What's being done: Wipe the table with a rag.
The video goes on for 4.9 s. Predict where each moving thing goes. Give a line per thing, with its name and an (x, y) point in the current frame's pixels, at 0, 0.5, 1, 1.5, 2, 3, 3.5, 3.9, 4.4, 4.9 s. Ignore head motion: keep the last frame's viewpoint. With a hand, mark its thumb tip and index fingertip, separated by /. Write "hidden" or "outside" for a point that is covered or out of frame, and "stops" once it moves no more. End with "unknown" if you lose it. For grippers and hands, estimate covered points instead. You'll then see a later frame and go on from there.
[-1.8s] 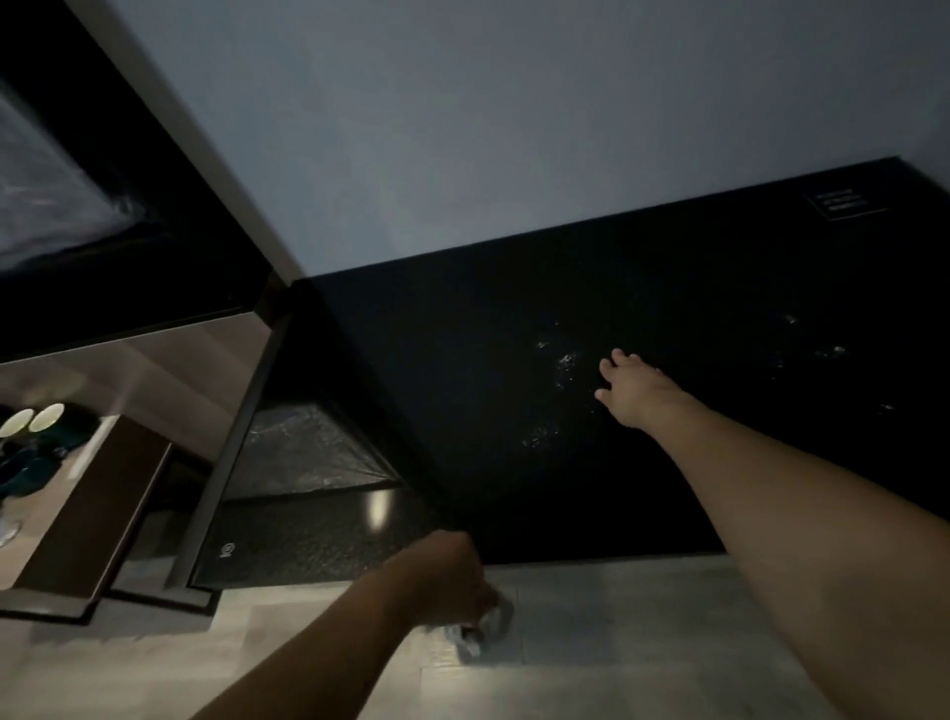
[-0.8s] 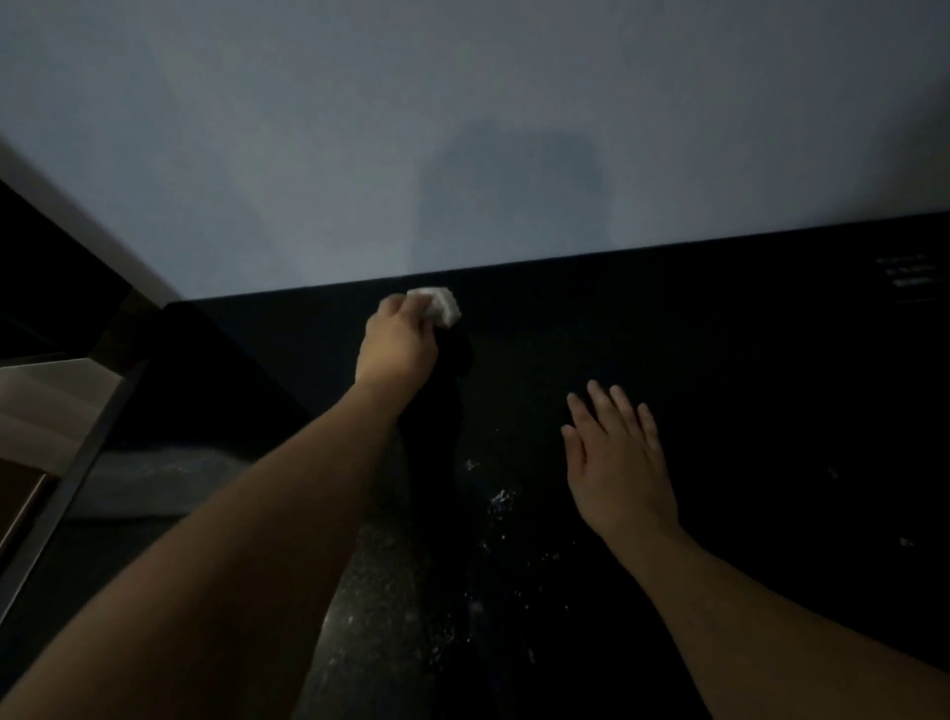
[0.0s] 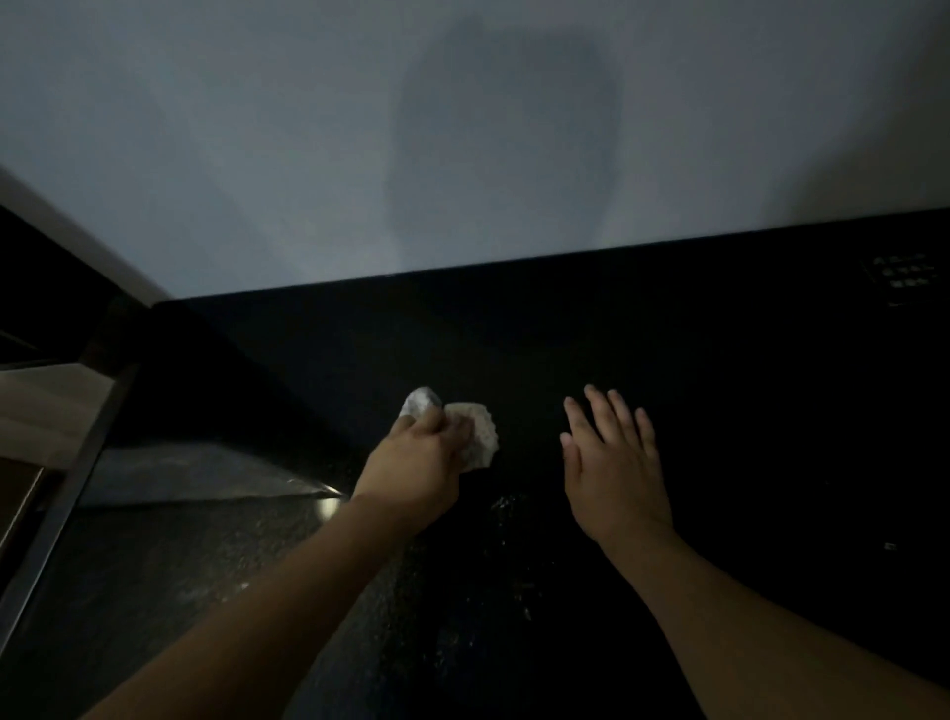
white patterned rag: (453, 429) (452, 507) outside (399, 524) (391, 400) (474, 355) (485, 275) (494, 323) (505, 461) outside
left hand: (463, 453)/(473, 421) (462, 537)/(472, 492) outside (376, 530)/(391, 508) (416, 405)/(403, 411) (475, 358)/(453, 354) (492, 287)/(496, 277) (505, 335)/(504, 320) (519, 484)/(514, 448) outside
right hand: (570, 432)/(575, 392) (572, 432)/(584, 397) (592, 547)/(609, 489) (593, 442)/(609, 426) (596, 440)/(605, 396) (594, 440)/(605, 399) (595, 433)/(605, 389) (594, 435)/(606, 392) (593, 435)/(606, 396) (614, 583)/(628, 543)

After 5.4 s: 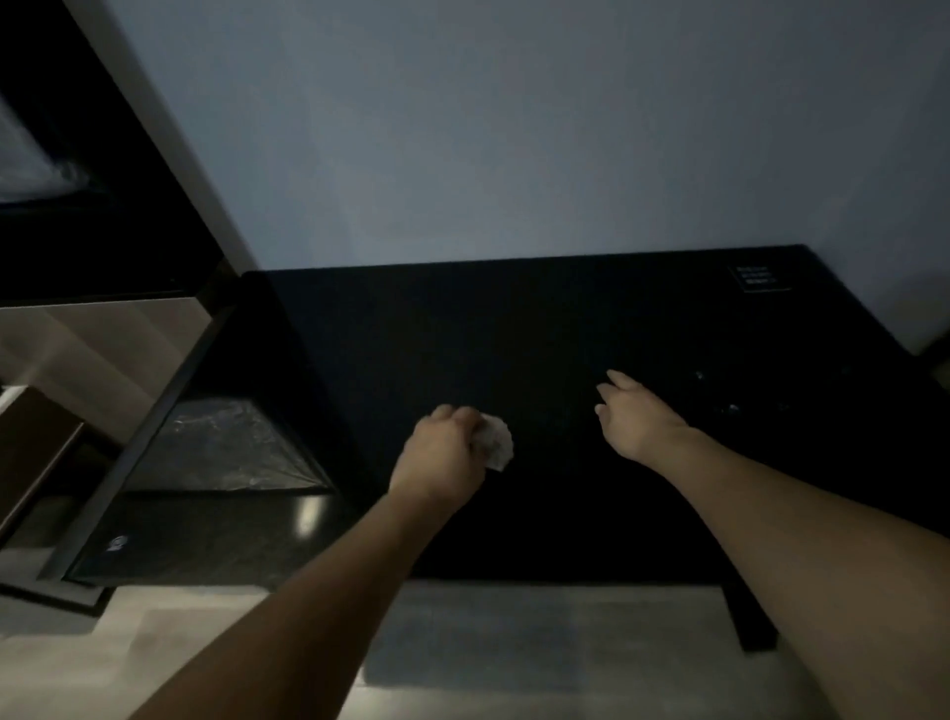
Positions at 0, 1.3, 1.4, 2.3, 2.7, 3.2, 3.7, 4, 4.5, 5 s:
white patterned rag: (491, 441) (532, 302) (533, 322) (534, 355) (570, 541) (537, 347) (553, 265) (561, 279) (586, 380) (614, 451)
left hand: (483, 446)/(489, 423) (542, 314)/(539, 303) (540, 336)/(540, 323) (543, 366)/(545, 349) (575, 545)/(565, 528) (529, 347)/(538, 350) (557, 270)/(560, 261) (574, 286)/(568, 281) (606, 391)/(602, 378) (634, 462)/(634, 439)
right hand: (598, 404)/(601, 386) (572, 339)/(571, 322) (571, 340)/(571, 326) (574, 343)/(572, 328) (590, 389)/(586, 362) (624, 335)/(621, 321) (621, 312)/(627, 297) (622, 314)/(626, 301) (621, 315)/(624, 301) (621, 376)/(615, 366)

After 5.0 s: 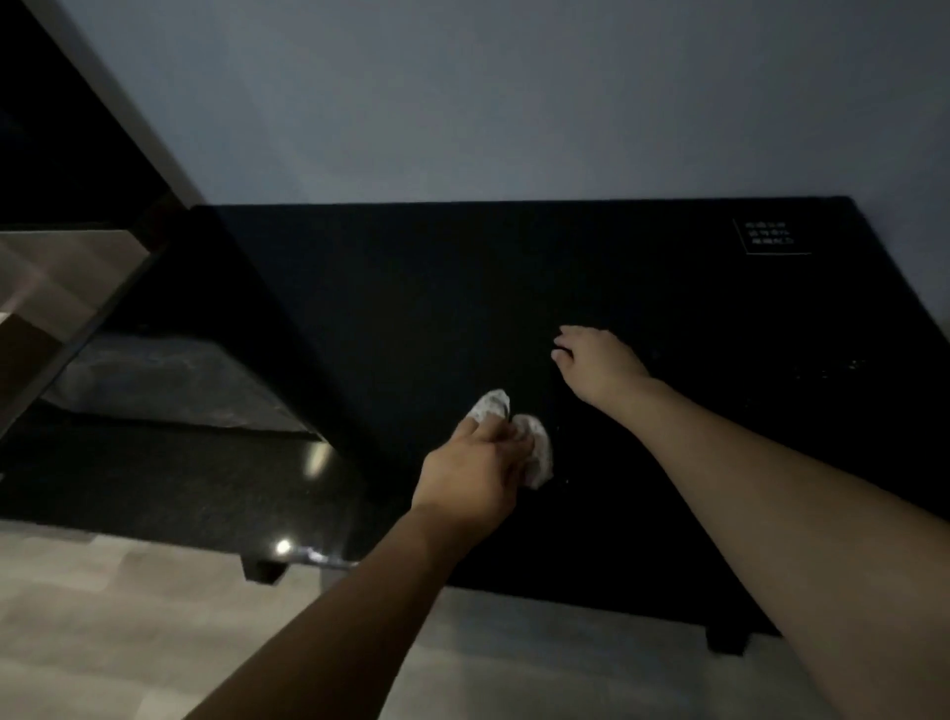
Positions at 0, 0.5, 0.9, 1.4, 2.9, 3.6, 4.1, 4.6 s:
white patterned rag: (514, 438) (490, 422) (529, 256) (566, 208) (568, 439) (576, 324) (601, 227) (610, 223)
left hand: (532, 455)/(543, 426) (466, 420)/(487, 414) (526, 253)/(529, 248) (580, 218)/(577, 204) (591, 477)/(587, 428) (562, 320)/(568, 304) (593, 230)/(595, 219) (619, 232)/(624, 225)
right hand: (555, 348)/(557, 336) (552, 367)/(559, 360) (615, 266)/(621, 248) (614, 268)/(615, 271) (637, 486)/(652, 424) (698, 331)/(697, 312) (677, 285)/(684, 267) (679, 281)/(682, 267)

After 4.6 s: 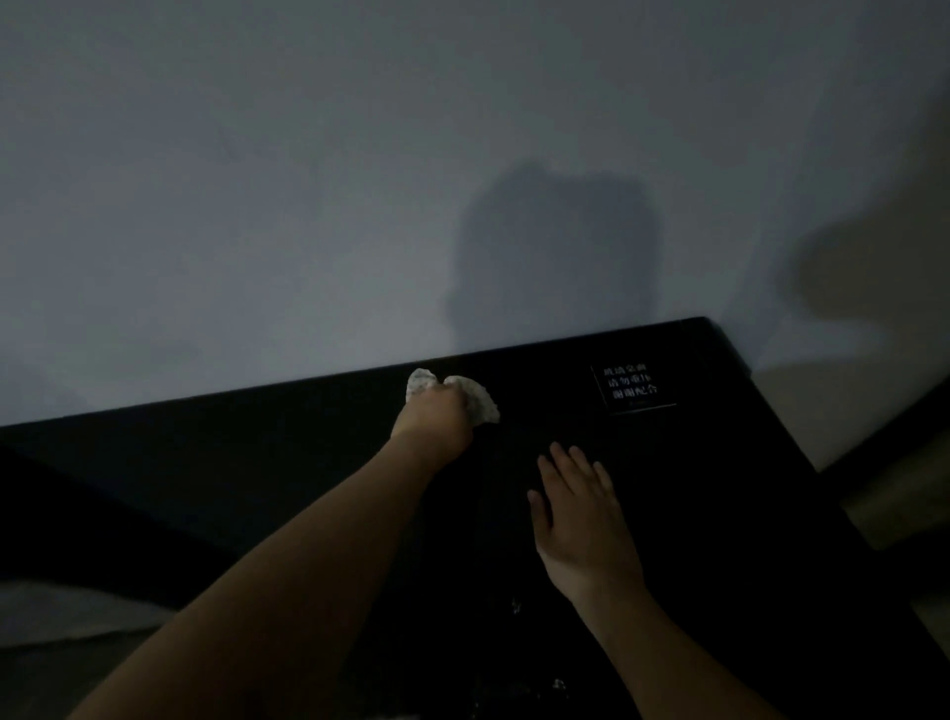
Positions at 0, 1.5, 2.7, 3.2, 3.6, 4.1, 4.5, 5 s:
white patterned rag: (454, 396) outside (497, 370) (504, 408) (516, 498) (532, 663) outside outside
left hand: (464, 409)/(473, 392) outside (516, 378)/(509, 357) (522, 435)/(518, 392) (540, 524)/(535, 471) (580, 710)/(559, 617) outside outside
right hand: (534, 481)/(540, 447) outside (579, 474)/(580, 453) (581, 469)/(578, 436) (578, 469)/(580, 428) (595, 546)/(596, 488) outside outside

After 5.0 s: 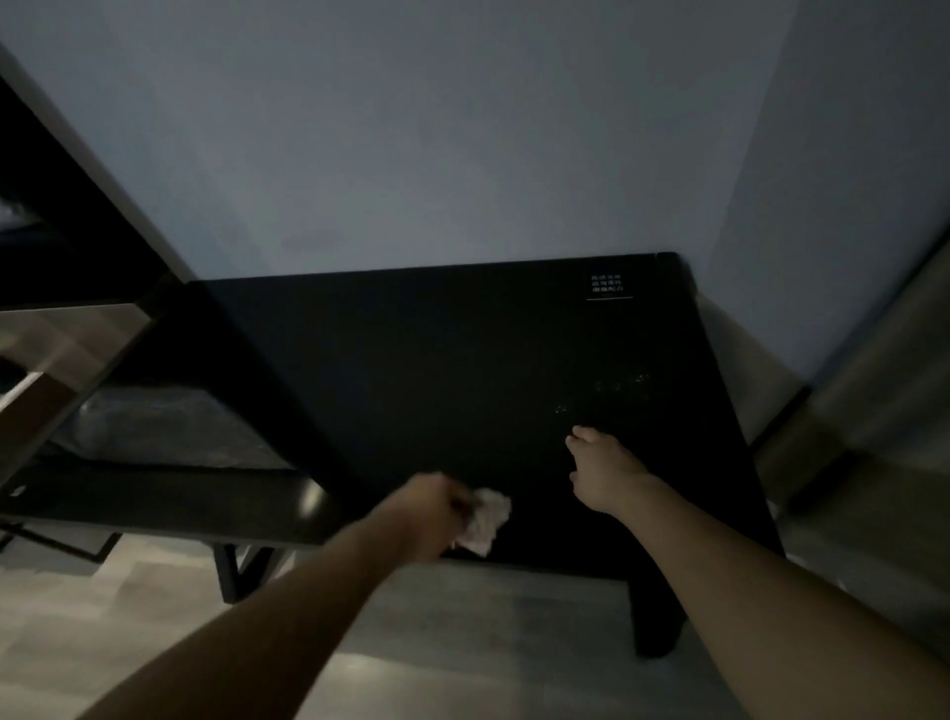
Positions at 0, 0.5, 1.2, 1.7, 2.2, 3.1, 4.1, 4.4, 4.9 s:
white patterned rag: (481, 521) (526, 313) (547, 278) (550, 331) (551, 335) (559, 538) (579, 268) (601, 262) (603, 299)
left hand: (467, 509)/(477, 506) (520, 312)/(525, 300) (555, 285)/(557, 276) (555, 344)/(563, 331) (558, 345)/(565, 328) (560, 570)/(580, 539) (571, 267)/(576, 261) (609, 264)/(604, 257) (613, 317)/(614, 295)
right hand: (569, 472)/(568, 437) (606, 323)/(610, 308) (609, 319)/(613, 316) (607, 318)/(613, 308) (606, 319)/(612, 302) (636, 490)/(656, 437) (649, 312)/(656, 297) (652, 305)/(656, 310) (652, 308)/(655, 306)

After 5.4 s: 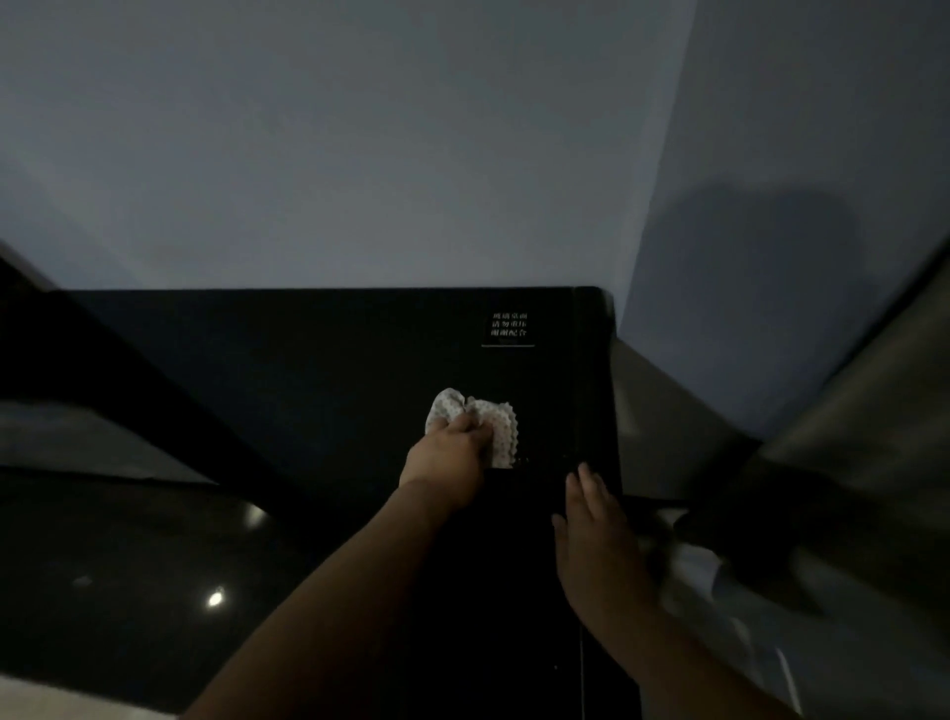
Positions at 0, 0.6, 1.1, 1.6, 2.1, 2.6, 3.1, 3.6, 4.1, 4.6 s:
white patterned rag: (473, 428) (461, 606) outside (480, 412) (547, 299) (550, 311) (538, 374) (534, 459) (519, 679) (479, 617)
left hand: (489, 453)/(496, 423) (479, 658)/(493, 594) outside (465, 413)/(474, 392) (540, 300)/(542, 285) (551, 333)/(556, 321) (536, 402)/(548, 376) (542, 483)/(548, 462) outside/(507, 678) (465, 599)/(474, 572)
right hand: (555, 507)/(563, 466) (557, 517)/(572, 479) (557, 516)/(572, 478) (590, 438)/(589, 420) (581, 385)/(584, 372) (577, 375)/(584, 364) (583, 382)/(585, 361) (580, 490)/(590, 445) (584, 541)/(583, 480) (570, 520)/(573, 475)

